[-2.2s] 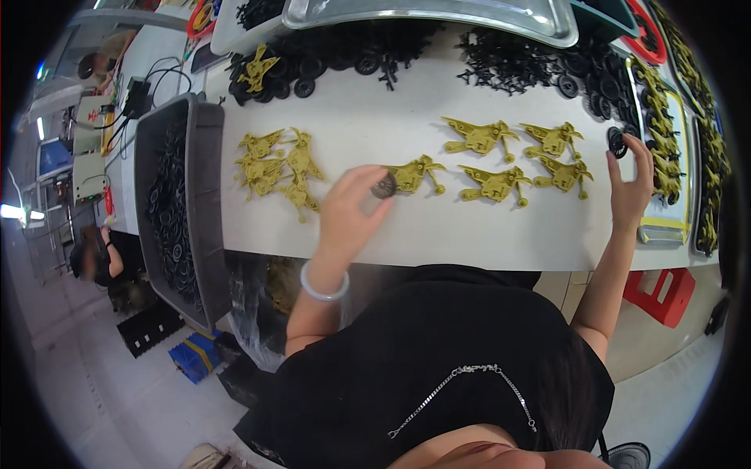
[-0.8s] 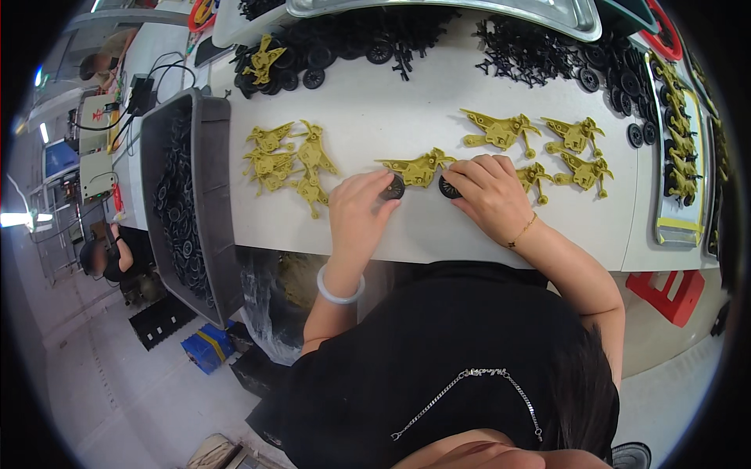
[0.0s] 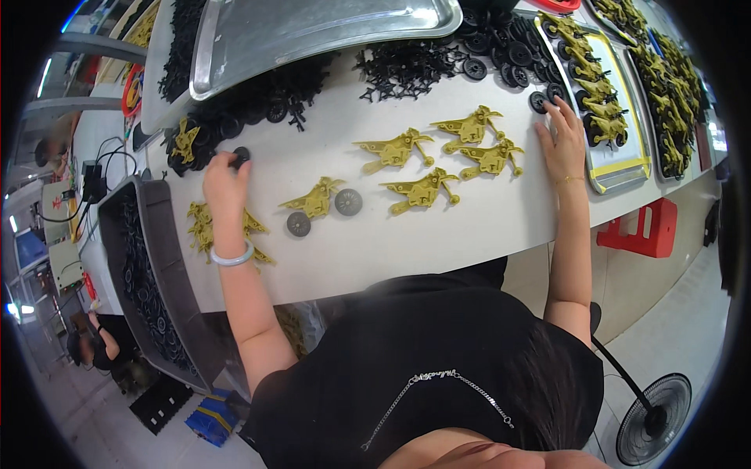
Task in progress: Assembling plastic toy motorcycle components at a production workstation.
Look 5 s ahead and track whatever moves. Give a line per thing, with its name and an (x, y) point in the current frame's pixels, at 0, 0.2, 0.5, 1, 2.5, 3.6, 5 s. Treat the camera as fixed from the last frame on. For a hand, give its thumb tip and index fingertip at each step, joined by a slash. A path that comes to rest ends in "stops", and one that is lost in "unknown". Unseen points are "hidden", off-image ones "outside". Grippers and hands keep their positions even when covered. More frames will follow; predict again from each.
black spoked toy wheel: (239, 157) (324, 165) (363, 169) (371, 166) stops
black spoked toy wheel: (540, 102) (535, 112) (517, 112) (425, 161) (431, 156) stops
black spoked toy wheel: (556, 93) (556, 93) (556, 93) (556, 93) (560, 100) (538, 123) (442, 212)
left hand: (247, 165)/(235, 158) (326, 181)/(312, 158) (367, 186)/(362, 161) (375, 184)/(374, 160) (293, 161)/(276, 141) (389, 223)/(388, 197) (384, 228)/(382, 206)
right hand: (541, 125)/(548, 106) (535, 124)/(543, 112) (515, 128)/(521, 105) (434, 176)/(426, 149) (555, 114)/(560, 95) (530, 137)/(540, 117) (461, 215)/(460, 188)

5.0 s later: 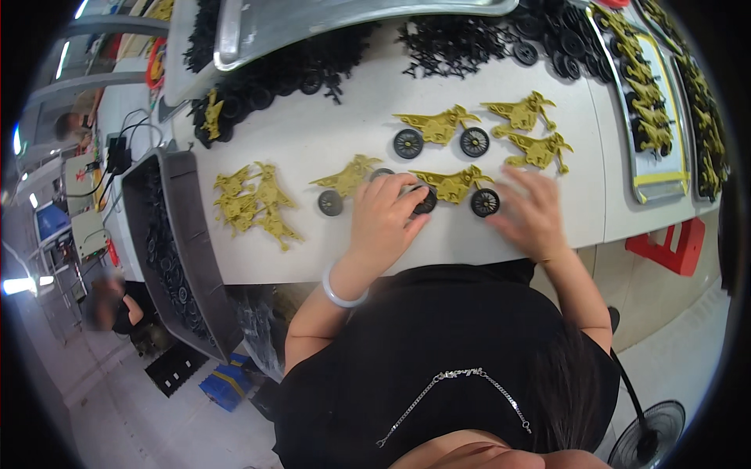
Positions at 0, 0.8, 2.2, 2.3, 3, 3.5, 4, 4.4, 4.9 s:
yellow toy motorcycle body: (539, 151) (539, 151) (543, 163) (544, 163) (547, 165) (549, 187) stops
black spoked toy wheel: hidden hidden hidden hidden (520, 176) (525, 205) stops
black spoked toy wheel: hidden (594, 135) (568, 178) (567, 178) (570, 181) (574, 198) stops
black spoked toy wheel: hidden hidden hidden hidden hidden hidden (259, 101) (398, 100) (503, 132)
black spoked toy wheel: hidden (569, 71) (569, 71) (569, 71) (569, 71) (569, 71) (576, 104) (558, 128) (557, 129)
left hand: (423, 214)/(424, 191) (239, 121)/(234, 111) unknown
right hand: (505, 209)/(507, 181) (587, 150)/(597, 124) (563, 195)/(570, 170) (563, 195)/(570, 170) (565, 201)/(572, 174) (592, 108)/(594, 82) (575, 122)/(579, 97) (555, 147)/(557, 122) (553, 143)/(554, 125)

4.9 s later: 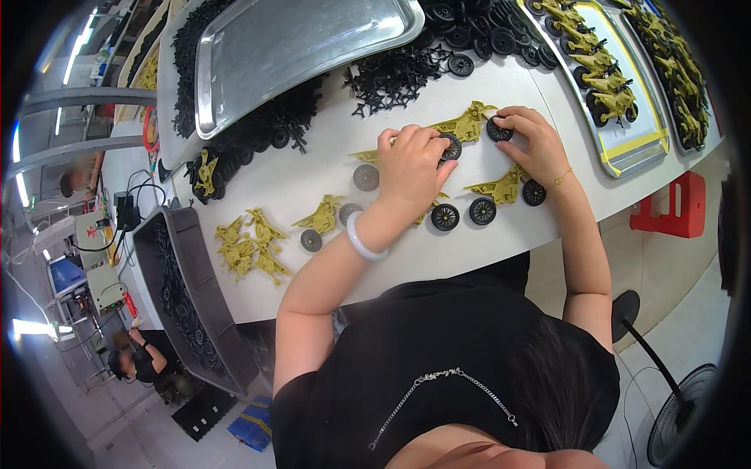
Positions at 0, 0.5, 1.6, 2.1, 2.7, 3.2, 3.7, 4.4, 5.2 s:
yellow toy motorcycle body: (324, 217) (324, 217) (326, 213) (327, 211) (329, 210) (330, 208) (328, 207) (327, 203) (328, 199)
black spoked toy wheel: (350, 215) (350, 215) (350, 215) (350, 215) (350, 215) (350, 215) (345, 203) (332, 187) (334, 187)
black spoked toy wheel: (448, 147) (474, 139) hidden hidden hidden hidden hidden (470, 143) (470, 143)
black spoked toy wheel: (500, 129) (528, 125) hidden hidden hidden (523, 127) stops
black toy handlebar: hidden hidden (320, 163) (334, 187) (334, 190) (322, 193) (318, 184) (308, 189) (311, 185)
small black toy kickstand: hidden hidden hidden hidden hidden hidden (362, 108) (327, 218) (325, 218)
left hand: (451, 168)/(448, 146) (464, 177)/(463, 142) (340, 225)/(324, 207) (340, 222)/(322, 209) (337, 224)/(324, 212) (340, 222)/(324, 210) (339, 220)/(324, 206) stops
right hand: (503, 143)/(500, 125) (533, 139)/(534, 119) (326, 171)/(320, 166) (341, 184)/(335, 186) (339, 187)/(337, 187) (333, 174)/(326, 170) (379, 101)/(374, 96) (351, 211)/(355, 207) (352, 211)/(359, 209)

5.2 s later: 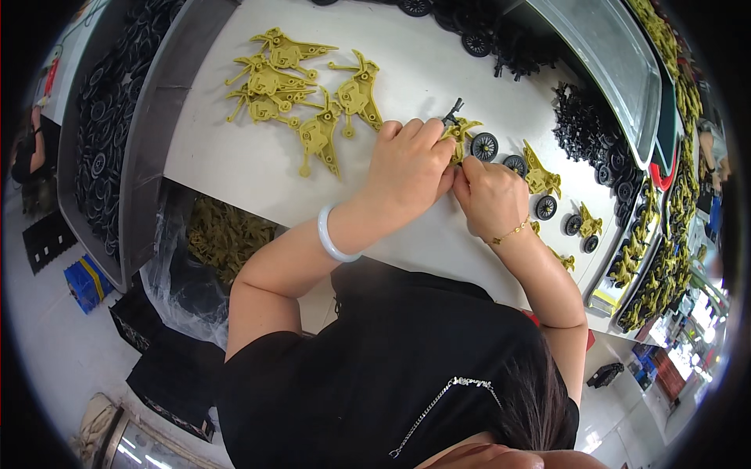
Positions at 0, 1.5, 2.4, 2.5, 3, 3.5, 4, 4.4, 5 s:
yellow toy motorcycle body: (539, 178) (539, 178) (532, 174) (532, 173) (527, 165) (527, 160) stops
black spoked toy wheel: (483, 147) (474, 161) stops
black spoked toy wheel: (546, 208) (546, 208) (546, 208) (546, 208) (550, 187) (552, 174) (552, 173) (551, 172) (550, 168)
black toy handlebar: hidden (525, 85) (522, 156) (522, 156) (524, 141) (523, 134) stops
small black toy kickstand: hidden hidden hidden hidden (556, 131) (540, 183) (536, 191) (534, 189) (530, 180)
left hand: (442, 172)/(451, 149) (518, 197)/(535, 186) (523, 189)/(524, 182) (522, 189)/(524, 183) (511, 181)/(525, 171) (512, 174)/(528, 165) stops
right hand: (459, 175)/(471, 182) (537, 105)/(541, 89) (542, 167)/(539, 160) (542, 168)/(539, 160) (557, 137)/(558, 128) (542, 189)/(541, 182) (538, 193)/(537, 189) (532, 194)/(537, 191) (528, 188)/(536, 193)

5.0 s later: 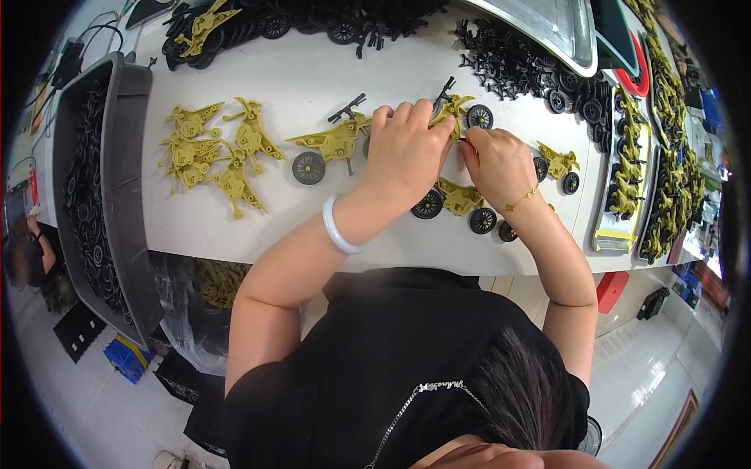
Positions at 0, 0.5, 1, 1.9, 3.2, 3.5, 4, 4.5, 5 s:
yellow toy motorcycle body: (459, 199) (459, 199) (459, 199) (476, 197) (471, 196) (468, 187) (469, 184) stops
black spoked toy wheel: (482, 220) (482, 220) (482, 220) (482, 220) (482, 220) (484, 208) (491, 196) (494, 187) (496, 183)
black toy handlebar: hidden hidden hidden (402, 43) (476, 176) (480, 166) (481, 156) (474, 157) (468, 156)
small black toy kickstand: hidden hidden hidden hidden hidden hidden (496, 102) (483, 195) (471, 201)
left hand: (441, 142)/(450, 125) (443, 142)/(451, 124) (439, 135)/(446, 118) (458, 214)/(466, 189) (452, 213)/(457, 192) (451, 208)/(451, 190) (454, 208)/(457, 174) (449, 202)/(465, 181) (455, 204)/(462, 183)
right hand: (465, 147)/(475, 149) (463, 144)/(469, 145) (462, 144)/(471, 143) (439, 69)/(436, 58) (481, 181)/(476, 172) (502, 146)/(501, 134) (498, 106)/(500, 99) (490, 196)/(491, 190) (470, 206)/(484, 219)

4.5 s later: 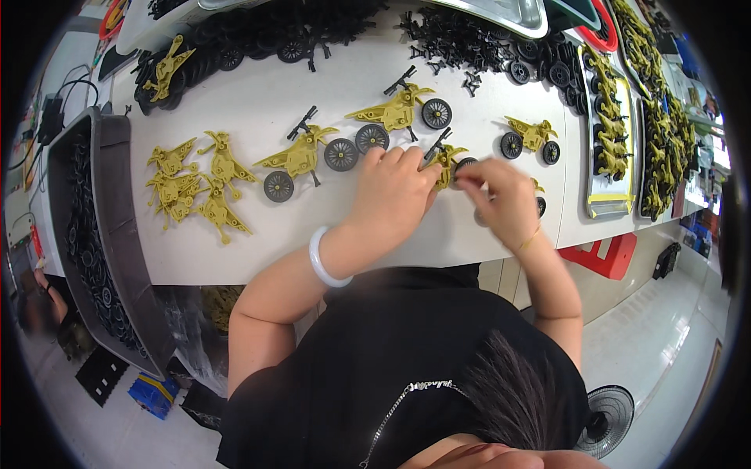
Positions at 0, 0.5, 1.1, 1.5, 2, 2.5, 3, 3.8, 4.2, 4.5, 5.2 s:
yellow toy motorcycle body: (441, 168) (441, 167) (442, 159) (426, 173) (429, 173) (412, 176) (394, 179) stops
yellow toy motorcycle body: (533, 135) (533, 135) (533, 135) (533, 135) (533, 135) (533, 135) (533, 135) (522, 133) (518, 132) (519, 131) (513, 134)
black spoked toy wheel: (466, 170) (467, 166) (468, 163) (448, 189) (443, 200) (443, 200) (443, 200) hidden hidden hidden hidden
black toy handlebar: hidden hidden hidden hidden hidden (482, 155) (474, 167) (532, 112) (524, 115) (520, 114) hidden
small black toy kickstand: (455, 179) (447, 189) (434, 200) (424, 208) (423, 209) (422, 211) (420, 213) hidden hidden hidden hidden
left hand: (424, 193)/(436, 170) (431, 195)/(434, 172) (431, 186)/(433, 173) (412, 191)/(414, 183) (417, 184)/(408, 178) (444, 195)/(445, 186) (452, 142)/(455, 137) (510, 149)/(514, 144) (504, 148)/(511, 143) stops
right hand: (463, 180)/(463, 173) (448, 194)/(462, 204) (451, 189)/(458, 192) (452, 192)/(469, 182) (313, 66)/(303, 63) (555, 110)/(558, 113) (474, 165)/(472, 163) (529, 117)/(525, 108) (523, 118)/(519, 112) (520, 115)/(516, 111) (462, 76)/(453, 74)

